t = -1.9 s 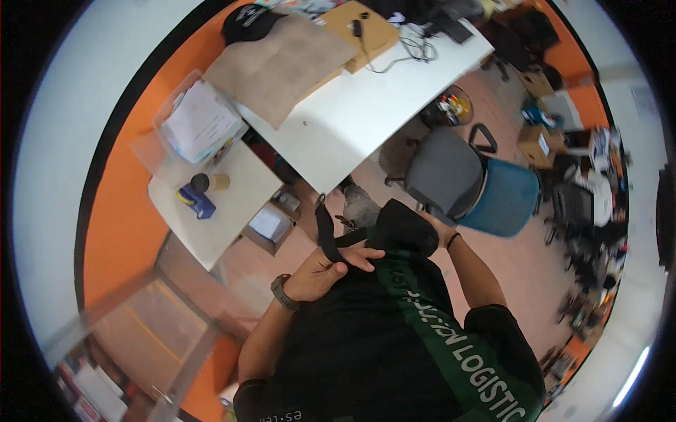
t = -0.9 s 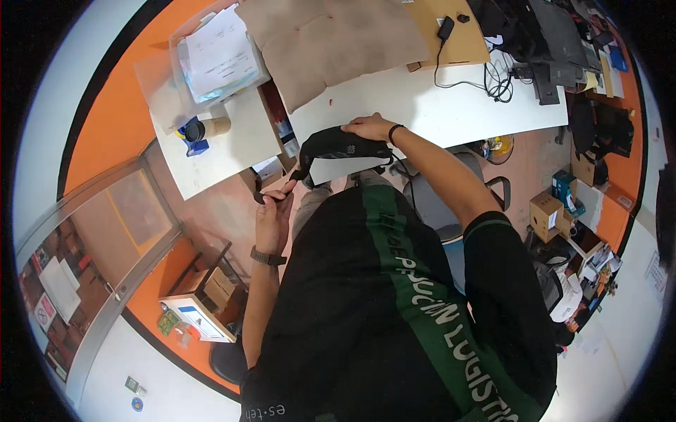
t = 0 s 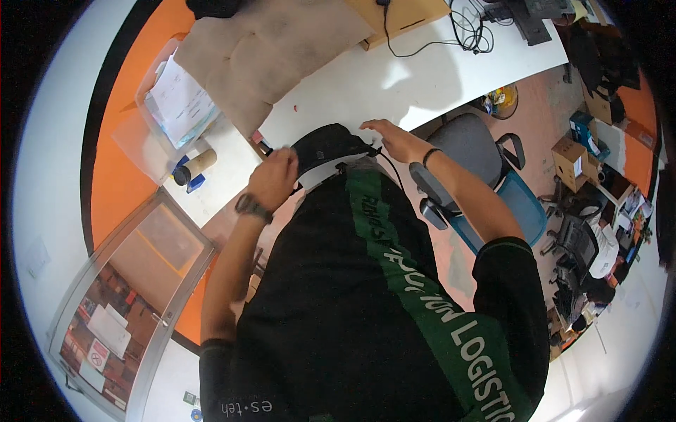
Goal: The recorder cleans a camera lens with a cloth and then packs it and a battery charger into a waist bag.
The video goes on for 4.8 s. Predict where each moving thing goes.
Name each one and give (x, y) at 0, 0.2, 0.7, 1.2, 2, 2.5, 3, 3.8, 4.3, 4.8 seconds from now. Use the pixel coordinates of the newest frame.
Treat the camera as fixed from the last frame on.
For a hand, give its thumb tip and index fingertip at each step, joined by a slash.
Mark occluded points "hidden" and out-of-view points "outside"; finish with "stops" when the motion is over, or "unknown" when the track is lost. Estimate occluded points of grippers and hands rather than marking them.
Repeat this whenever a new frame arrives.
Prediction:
black waist bag: (325, 145) (329, 148) (318, 147) (320, 151) (309, 149) (307, 151) (311, 147) (317, 144) stops
left hand: (295, 162)/(290, 161) (342, 140)/(337, 134) (366, 143)/(361, 140) (345, 134)/(340, 134) (347, 118)/(344, 115) (352, 123)/(347, 121) (364, 133)/(363, 125) (370, 142)/(366, 133) (375, 136)/(364, 136) (357, 123)/(349, 128)
right hand: (379, 143)/(367, 136) (372, 147)/(366, 144) (373, 145)/(372, 136) (376, 146)/(379, 142) (357, 129)/(360, 121) (365, 137)/(367, 132) (362, 129)/(364, 126) (375, 133)/(378, 134) (375, 144)/(376, 134) (370, 138)/(372, 134)

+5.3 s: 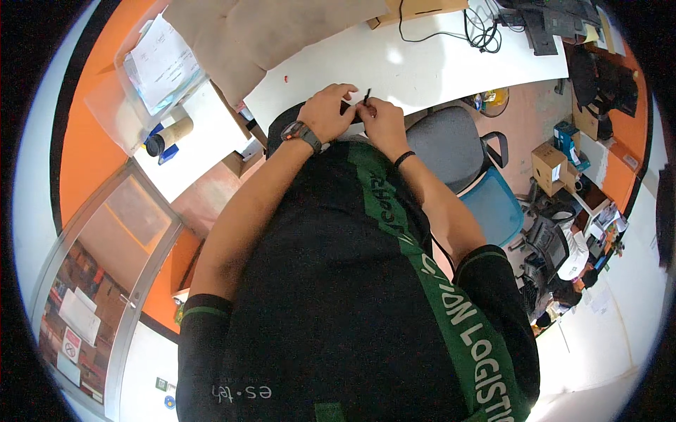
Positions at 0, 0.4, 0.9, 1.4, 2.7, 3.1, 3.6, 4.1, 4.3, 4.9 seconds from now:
black waist bag: (306, 118) (310, 117) (307, 116) (307, 115) (321, 112) (300, 110) (298, 109) (306, 114) stops
black vented device with green label: hidden hidden hidden hidden hidden hidden hidden hidden (337, 116) (352, 107)
left hand: (356, 105)/(351, 103) (344, 112)/(343, 108) (365, 110)/(356, 104) (366, 109)/(356, 109) (263, 116)/(267, 118) (270, 117)/(274, 115) (265, 125)/(271, 124) (271, 121)/(277, 120) (265, 123)/(272, 122) (272, 123)/(263, 124)
right hand: (359, 108)/(365, 106) (362, 109)/(369, 113) (358, 117)/(360, 108) (358, 118)/(369, 107) (379, 122)/(384, 112) (316, 104)/(314, 93) (313, 104)/(309, 99) (334, 124)/(325, 103) (346, 128)/(336, 100) (355, 120)/(359, 96)

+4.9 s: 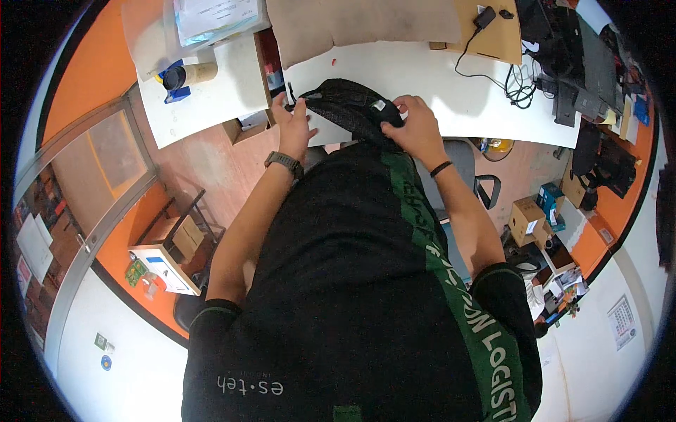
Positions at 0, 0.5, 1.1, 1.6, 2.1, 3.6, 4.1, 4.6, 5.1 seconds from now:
black waist bag: (346, 105) (332, 98) (336, 96) (336, 98) (350, 103) (325, 91) (344, 88) stops
black vented device with green label: (387, 112) (368, 104) (331, 128) (330, 135) (330, 134) (338, 135) (363, 166) (373, 136) (368, 122)
black battery pack with compartments: hidden hidden hidden hidden hidden (357, 108) (380, 95) (418, 75) (441, 59)
small black plastic cover: hidden hidden hidden hidden (387, 96) (423, 98) stops
left hand: (304, 100)/(291, 98) (344, 105)/(358, 107) (305, 104)/(328, 107) (302, 108)/(327, 107) (307, 109)/(325, 105) (321, 116)/(338, 103) (356, 203)/(363, 108) (335, 156)/(371, 85) (365, 205)/(370, 49)
right hand: (386, 125)/(397, 104) (369, 119)/(381, 92) (363, 107)/(361, 94) (357, 108)/(358, 86) (405, 104)/(408, 95) (356, 119)/(348, 84) (370, 115)/(388, 72) (419, 87)/(426, 52) (441, 71)/(451, 26)

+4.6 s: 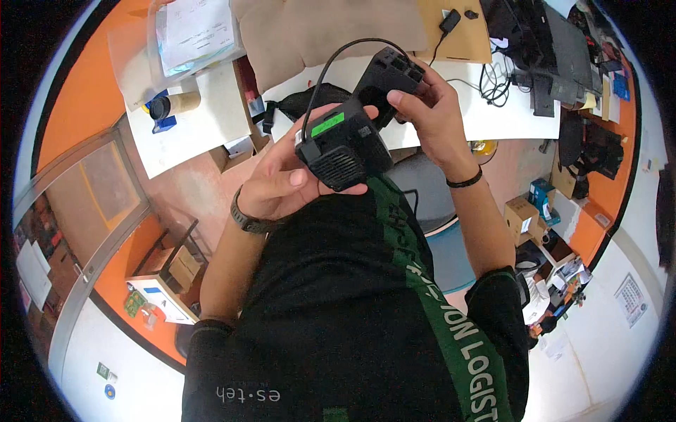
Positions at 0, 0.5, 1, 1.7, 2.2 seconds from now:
black vented device with green label: (343, 146) (333, 131) (326, 121) (324, 120) (336, 129)
black battery pack with compartments: (387, 84) (405, 65) (423, 108) (385, 105) (390, 116)
left hand: (305, 166)/(340, 98) (335, 210)/(333, 63) (258, 121)/(343, 89) (284, 114)/(307, 85) (367, 166)/(317, 93)
right hand: (387, 95)/(393, 61) (406, 76)/(412, 31) (420, 135)/(430, 55) (343, 148)/(400, 65) (385, 123)/(415, 75)

